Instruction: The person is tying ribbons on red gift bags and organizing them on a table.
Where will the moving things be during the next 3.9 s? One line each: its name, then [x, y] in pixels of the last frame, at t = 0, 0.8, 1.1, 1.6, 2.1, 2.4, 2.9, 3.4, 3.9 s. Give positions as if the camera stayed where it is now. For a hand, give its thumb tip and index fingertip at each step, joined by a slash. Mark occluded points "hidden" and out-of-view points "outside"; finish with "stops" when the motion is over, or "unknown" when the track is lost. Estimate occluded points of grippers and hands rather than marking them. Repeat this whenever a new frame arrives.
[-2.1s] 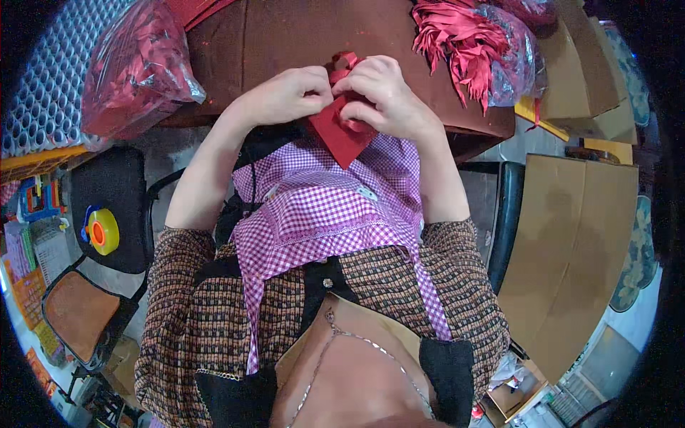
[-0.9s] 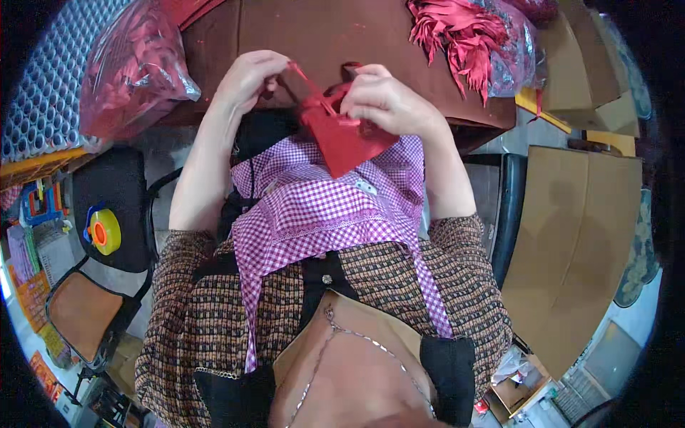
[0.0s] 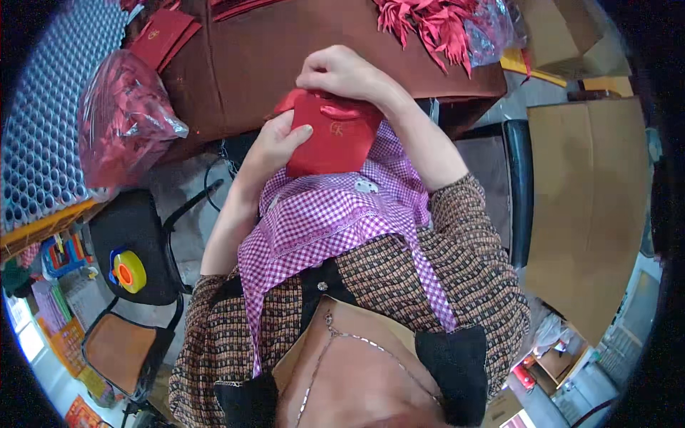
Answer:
red gift bag with gold logo: [334, 135] [295, 95] hidden [136, 36] [154, 32] stops
red satin ribbon: [334, 110] [288, 52] [177, 31] [116, 33] [124, 46] [124, 46] [124, 46] [124, 46] hidden
left hand: [311, 127]/[320, 113] [262, 86]/[272, 68] [91, 12]/[84, 11] [109, 52]/[109, 52] [154, 19]/[134, 26] [174, 26]/[153, 33] outside outside outside
right hand: [301, 78]/[306, 76] [363, 42]/[360, 50] [359, 56]/[355, 60] [355, 65]/[355, 69] [361, 68]/[359, 70] [364, 68]/[363, 70] [364, 68]/[364, 71] [372, 76]/[372, 78] [366, 73]/[367, 75]

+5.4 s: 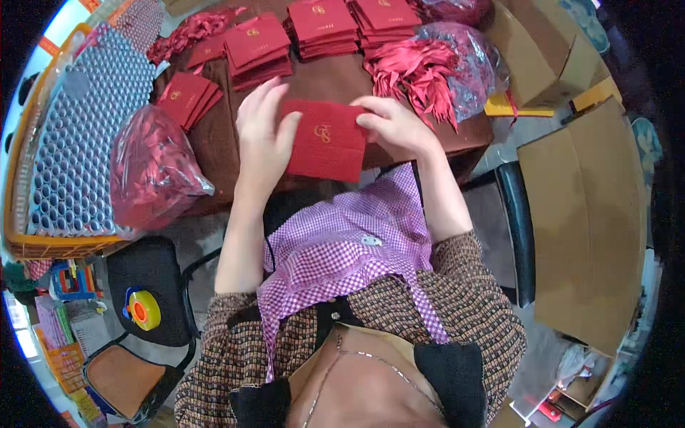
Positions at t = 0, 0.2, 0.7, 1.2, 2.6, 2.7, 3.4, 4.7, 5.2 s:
red satin ribbon: hidden hidden hidden hidden [349, 109] [349, 109] [370, 110] [319, 115] [319, 115]
left hand: [291, 114]/[284, 92] [309, 117]/[306, 105] [296, 114]/[292, 107] [308, 117]/[299, 103] [296, 118]/[293, 108] [296, 120]/[294, 110] [303, 129]/[305, 116] [302, 130]/[309, 105] [300, 128]/[306, 109]
right hand: [359, 116]/[348, 111] [348, 103]/[338, 93] [400, 106]/[389, 99] [387, 98]/[390, 92] [349, 111]/[351, 106] [349, 111]/[351, 107] [322, 125]/[323, 120] [326, 119]/[329, 115] [326, 120]/[331, 117]

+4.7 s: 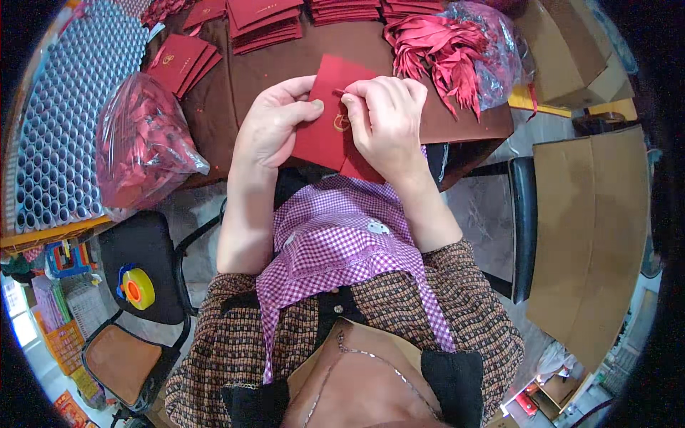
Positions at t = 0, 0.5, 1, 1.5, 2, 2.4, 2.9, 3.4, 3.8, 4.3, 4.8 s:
red gift bag with gold logo: [338, 123] [338, 123] [336, 122] [337, 121] [340, 126] [345, 126] [343, 126] [345, 122] [348, 126] [347, 131] [333, 154]
red satin ribbon: [342, 92] [344, 92] [341, 94] [338, 92] [343, 91] [351, 92] [345, 94] [350, 99] [348, 100] [368, 129] [369, 139]
left hand: [320, 106]/[329, 78] [318, 104]/[326, 82] [326, 103]/[325, 83] [329, 105]/[327, 88] [330, 107]/[329, 88] [331, 107]/[333, 85] [331, 109]/[335, 87] [334, 113]/[336, 89] [335, 113]/[338, 90] [330, 111]/[334, 90] [332, 119]/[337, 109]
right hand: [351, 97]/[355, 93] [351, 98]/[358, 96] [349, 98]/[356, 96] [345, 97]/[352, 94] [349, 97]/[355, 91] [362, 99]/[363, 93] [355, 100]/[358, 94] [358, 104]/[361, 101] [353, 102]/[360, 96] [366, 81]/[355, 70] [352, 103]/[347, 98]

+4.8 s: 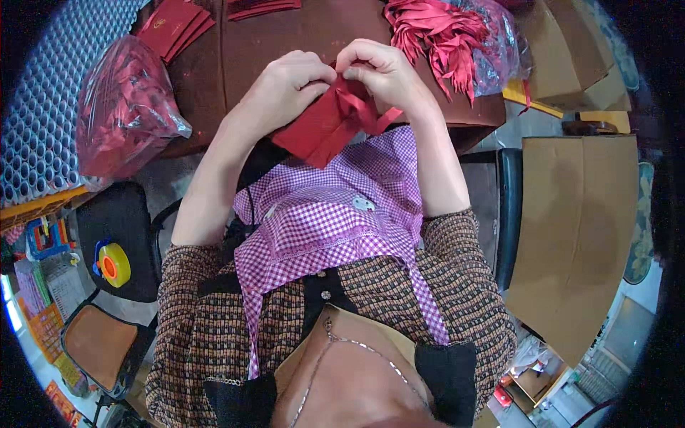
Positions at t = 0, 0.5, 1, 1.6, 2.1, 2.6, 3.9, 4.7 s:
red gift bag with gold logo: [323, 122] [324, 139] [329, 121] [309, 102] [317, 102] [328, 120] stops
red satin ribbon: [362, 109] [337, 102] [356, 92] [335, 75] [344, 65] [359, 70] [353, 82] [334, 81]
left hand: [325, 85]/[331, 76] [273, 54]/[276, 48] [302, 106]/[297, 96] [271, 93]/[264, 86] [278, 93]/[273, 88] [283, 105]/[291, 99] [295, 97]/[299, 90] [305, 97]/[309, 88]
right hand: [347, 72]/[342, 66] [351, 100]/[346, 93] [348, 74]/[346, 73] [401, 89]/[401, 80] [407, 69]/[408, 59] [406, 45]/[415, 26] [324, 105]/[323, 98] [323, 101]/[325, 95]

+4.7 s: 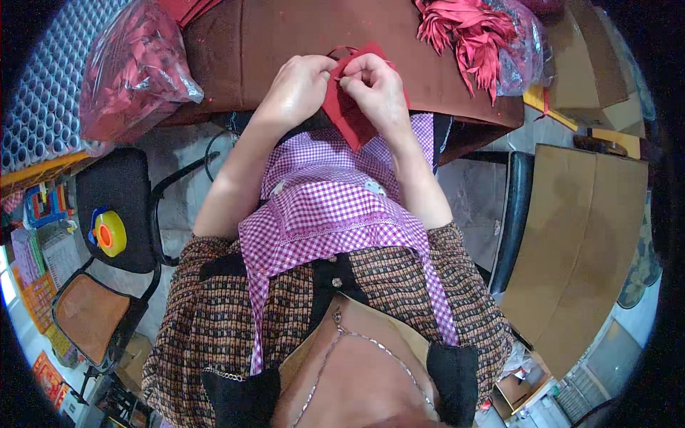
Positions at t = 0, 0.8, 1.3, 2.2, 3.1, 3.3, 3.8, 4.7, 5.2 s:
red gift bag with gold logo: [351, 98] [359, 96] [369, 90] [358, 95] [364, 93] [364, 93] [361, 95] [348, 112] [353, 104]
red satin ribbon: [359, 60] [365, 59] [364, 61] [365, 60] [367, 62] [366, 62] [350, 69] [344, 92] [348, 91]
left hand: [326, 72]/[331, 64] [322, 72]/[330, 66] [324, 76]/[330, 69] [328, 79]/[329, 73] [319, 73]/[321, 62] [320, 74]/[324, 62] [327, 83]/[337, 64] [338, 98]/[343, 68] [343, 99]/[340, 81]
right hand: [345, 79]/[348, 72] [338, 82]/[344, 77] [338, 82]/[343, 77] [351, 82]/[353, 77] [342, 84]/[350, 83] [340, 85]/[350, 86] [343, 86]/[349, 88] [358, 91]/[360, 85] [360, 91]/[361, 86]

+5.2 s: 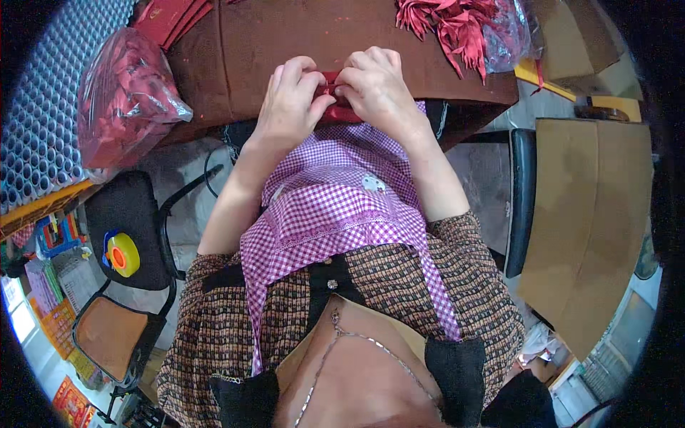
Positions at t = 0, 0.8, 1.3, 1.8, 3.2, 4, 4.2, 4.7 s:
red gift bag with gold logo: [338, 102] [346, 104] [339, 113] [340, 112] [318, 55] [319, 32] [319, 28] [328, 16]
red satin ribbon: [332, 90] [338, 118] [337, 128] [343, 66] hidden hidden hidden hidden
left hand: [328, 98]/[321, 81] [329, 97]/[330, 86] [323, 94]/[326, 89] [304, 90]/[304, 84] [249, 71]/[244, 56] unknown
right hand: [343, 88]/[344, 83] [338, 84]/[334, 80] [338, 80]/[337, 81] [384, 31]/[379, 32] [350, 64]/[341, 57] [339, 43]/[346, 23] [340, 37]/[345, 20] [346, 26]/[348, 20]

